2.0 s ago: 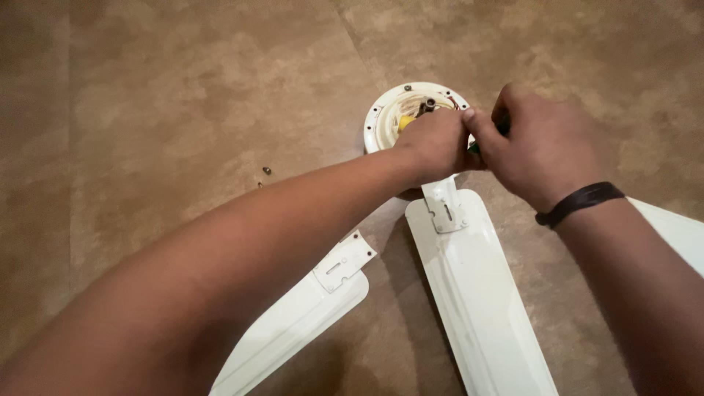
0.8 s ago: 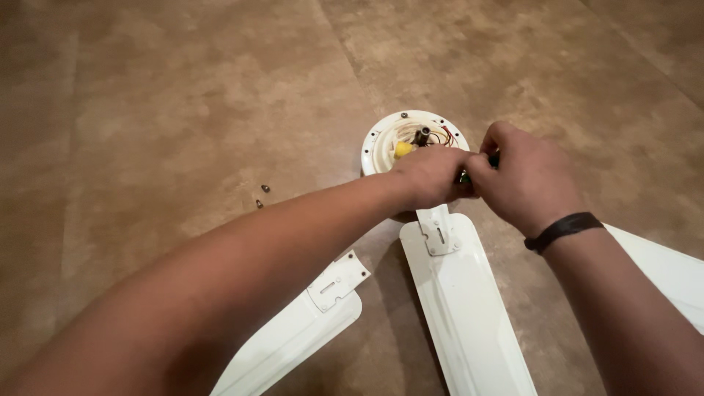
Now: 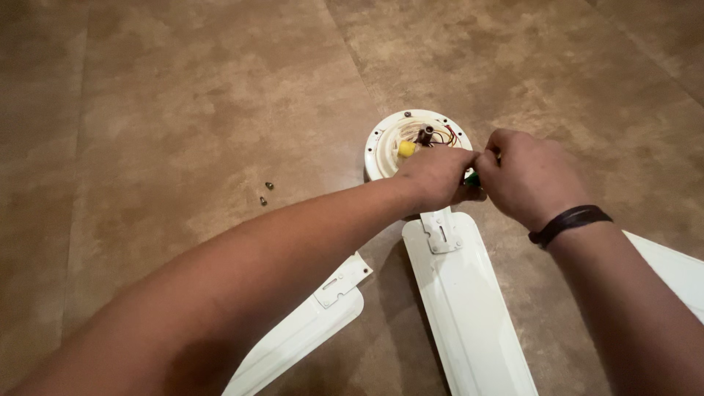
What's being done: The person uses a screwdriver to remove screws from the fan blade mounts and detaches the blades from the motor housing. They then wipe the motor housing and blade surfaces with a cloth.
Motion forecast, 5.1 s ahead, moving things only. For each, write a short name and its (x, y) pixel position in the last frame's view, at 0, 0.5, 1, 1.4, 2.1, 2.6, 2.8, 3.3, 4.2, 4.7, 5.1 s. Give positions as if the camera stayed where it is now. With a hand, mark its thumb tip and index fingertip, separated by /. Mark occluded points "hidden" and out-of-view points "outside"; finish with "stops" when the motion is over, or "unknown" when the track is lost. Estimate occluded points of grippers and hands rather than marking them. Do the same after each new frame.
green-handled screwdriver: (474, 177) (477, 180) (478, 177) (481, 171) (475, 172) (476, 168) (478, 174) (479, 168) (472, 169) (476, 165) (494, 153)
left hand: (480, 198)/(473, 182) (475, 201)/(479, 174) (473, 197)/(484, 169) (474, 195)/(483, 172) (486, 192)/(469, 170) (478, 198)/(479, 173) (473, 200)/(474, 180) (473, 195)/(470, 179) (473, 198)/(475, 168) (478, 185)/(476, 170) (486, 182)/(479, 163)
right hand: (483, 156)/(492, 161) (476, 168)/(490, 152) (490, 174)/(494, 157) (492, 178)/(468, 152) (492, 145)/(504, 126) (479, 183)/(473, 160) (482, 180)/(475, 160) (486, 180)/(471, 141) (474, 150)/(493, 142) (482, 162)/(490, 151) (461, 158)/(463, 160)

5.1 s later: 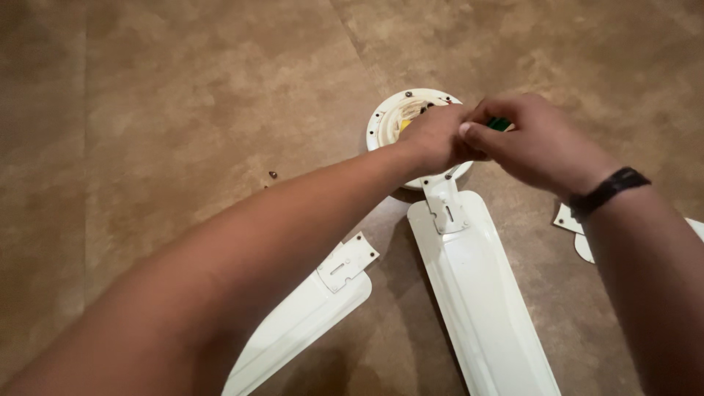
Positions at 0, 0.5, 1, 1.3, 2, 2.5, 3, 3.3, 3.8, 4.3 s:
green-handled screwdriver: (495, 125) (483, 125) (486, 129) (489, 129) (490, 135) (481, 121) (481, 139) (484, 137) (490, 135) (493, 131)
left hand: (488, 157)/(481, 138) (495, 163)/(461, 144) (500, 165)/(460, 145) (504, 166)/(461, 142) (487, 158)/(479, 139) (481, 154)/(470, 127) (482, 167)/(462, 135) (468, 160)/(470, 138) (459, 162)/(470, 130) (483, 149)/(497, 124)
right hand: (461, 132)/(463, 134) (485, 120)/(502, 97) (497, 130)/(505, 113) (499, 127)/(496, 109) (506, 141)/(480, 137) (472, 122)/(500, 98) (492, 115)/(504, 110) (500, 111)/(504, 108) (514, 126)/(499, 119) (522, 128)/(494, 118)

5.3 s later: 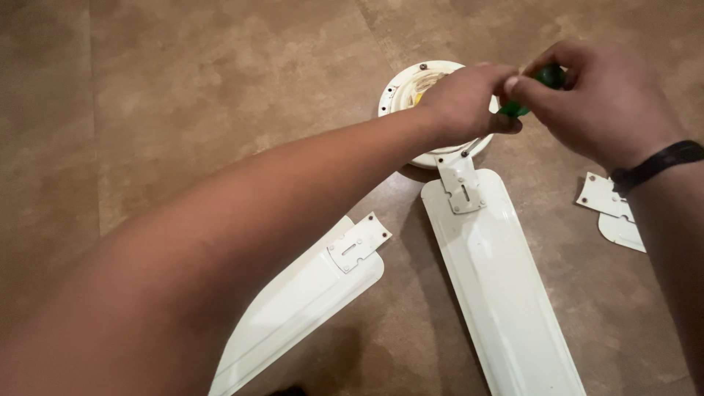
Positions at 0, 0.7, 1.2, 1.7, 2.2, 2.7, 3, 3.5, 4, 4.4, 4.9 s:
green-handled screwdriver: (517, 106) (518, 111) (516, 116) (531, 95) (519, 117) (510, 115) (516, 118) (521, 107) (516, 121) stops
left hand: (515, 127)/(514, 96) (492, 136)/(513, 109) (499, 135)/(523, 106) (508, 136)/(510, 101) (509, 145)/(501, 116) (495, 147)/(512, 114) (491, 137)/(510, 114) (500, 133)/(520, 105) (502, 144)/(516, 114) (506, 149)/(502, 114) (508, 147)/(502, 113)
right hand: (516, 88)/(539, 81) (537, 100)/(554, 80) (540, 109)/(527, 106) (508, 108)/(531, 60) (530, 66)/(533, 109) (525, 106)/(526, 93) (535, 117)/(513, 111) (512, 107)/(544, 62) (514, 73)/(537, 102) (530, 91)/(545, 96) (529, 93)/(547, 95)

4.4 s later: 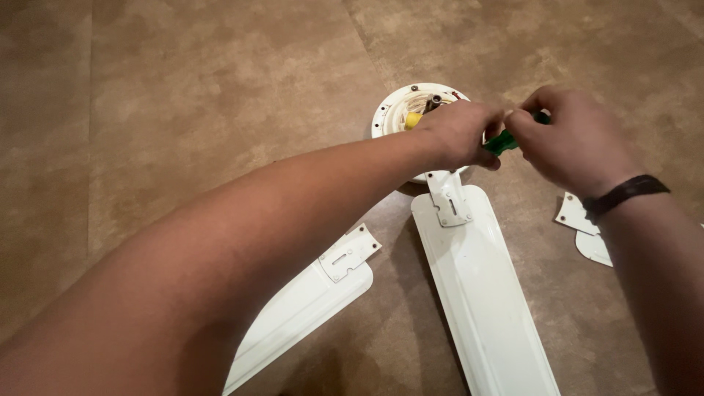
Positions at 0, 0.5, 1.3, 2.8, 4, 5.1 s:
right hand: (514, 116)/(528, 121) (513, 118)/(530, 120) (514, 142)/(511, 125) (515, 116)/(533, 141) (503, 104)/(512, 127) (506, 120)/(523, 108)

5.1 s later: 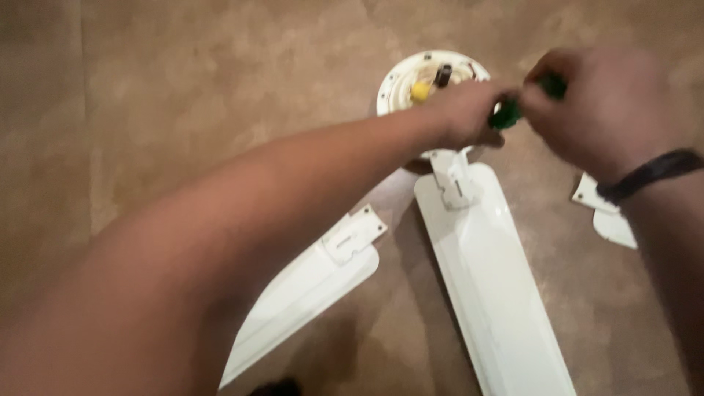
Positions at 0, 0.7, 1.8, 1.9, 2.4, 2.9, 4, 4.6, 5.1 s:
green-handled screwdriver: (512, 109) (516, 108) (513, 125) (514, 124) (512, 121) (515, 110) (513, 115) stops
left hand: (498, 145)/(513, 107) (499, 140)/(512, 108) (499, 153)/(500, 128) (498, 150)/(501, 128) (495, 141)/(505, 117) (500, 143)/(508, 110) (510, 145)/(515, 104) (501, 145)/(515, 107) (505, 139)/(502, 117)
right hand: (524, 92)/(543, 79) (523, 95)/(542, 53) (534, 106)/(543, 106) (538, 110)/(551, 109) (527, 102)/(552, 80) (529, 112)/(532, 91) (518, 109)/(531, 96) (525, 102)/(527, 80) (507, 99)/(538, 103)

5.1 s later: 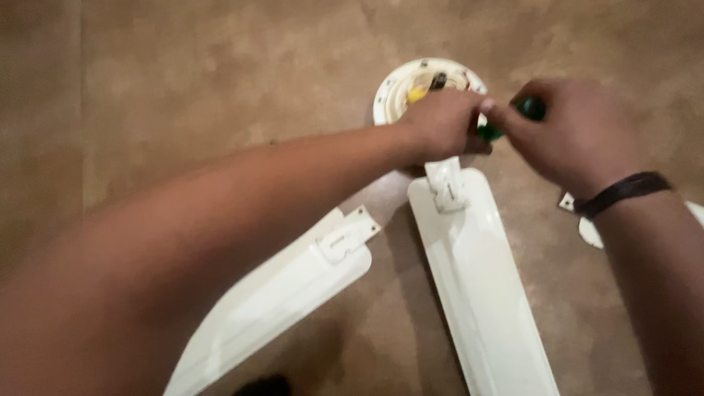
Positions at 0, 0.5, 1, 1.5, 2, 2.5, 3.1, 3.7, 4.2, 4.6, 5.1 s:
green-handled screwdriver: (496, 126) (494, 130) (500, 133) (507, 133) (505, 135) (506, 137) (501, 135) (509, 184) (487, 215) (486, 217) (486, 222)
left hand: (490, 148)/(488, 127) (486, 155)/(494, 128) (483, 160)/(496, 134) (493, 161)/(501, 136) (492, 166)/(497, 142) (475, 157)/(485, 148) (472, 158)/(472, 154) (439, 205)/(436, 198) (429, 225)/(421, 214) stops
right hand: (490, 111)/(522, 115) (499, 97)/(505, 124) (504, 134)/(520, 116) (504, 136)/(523, 119) (502, 139)/(523, 124) (488, 142)/(512, 130) (510, 113)/(522, 110) (558, 160)/(553, 176) (524, 205)/(518, 209) (510, 183)/(519, 173) (474, 167)/(476, 158)

